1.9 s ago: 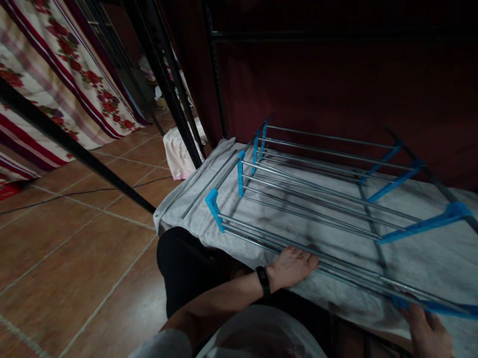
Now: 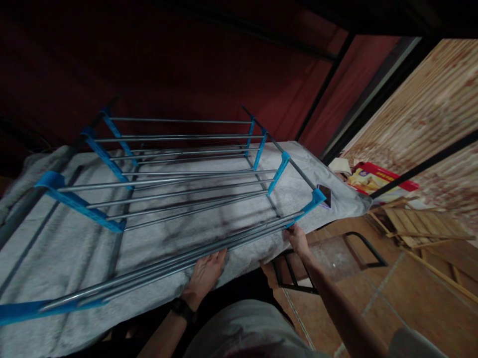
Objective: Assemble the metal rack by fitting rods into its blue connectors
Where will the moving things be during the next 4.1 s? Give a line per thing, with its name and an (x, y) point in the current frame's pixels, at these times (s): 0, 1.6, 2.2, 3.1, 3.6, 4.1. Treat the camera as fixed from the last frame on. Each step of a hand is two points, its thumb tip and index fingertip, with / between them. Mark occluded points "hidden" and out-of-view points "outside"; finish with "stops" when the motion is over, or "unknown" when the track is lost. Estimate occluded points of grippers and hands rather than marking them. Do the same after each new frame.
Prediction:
metal rack with blue connectors: (194, 194) (215, 196) (214, 194) (212, 197) (216, 195) (200, 195)
left hand: (214, 264)/(226, 250) (226, 262)/(227, 256) (224, 260)/(224, 257) (224, 262)/(221, 258) (225, 262)/(222, 261) (221, 265)/(219, 256)

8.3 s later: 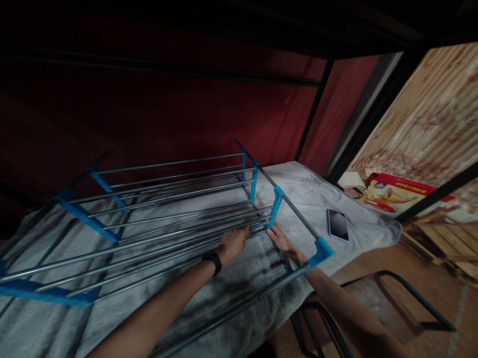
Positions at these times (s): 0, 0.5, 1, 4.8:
left hand: (246, 233)/(250, 229) (248, 232)/(250, 230) (248, 231)/(250, 231) (253, 219)/(257, 219)

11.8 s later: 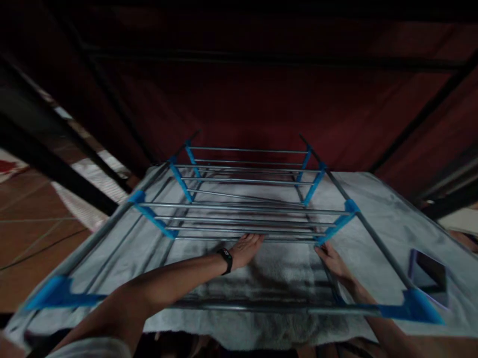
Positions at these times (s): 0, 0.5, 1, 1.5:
metal rack with blue connectors: (243, 217) (255, 215) (240, 222) (240, 222)
left hand: (254, 249)/(267, 239) (247, 249)/(255, 241) (215, 304)/(222, 288) (119, 247)/(127, 239)

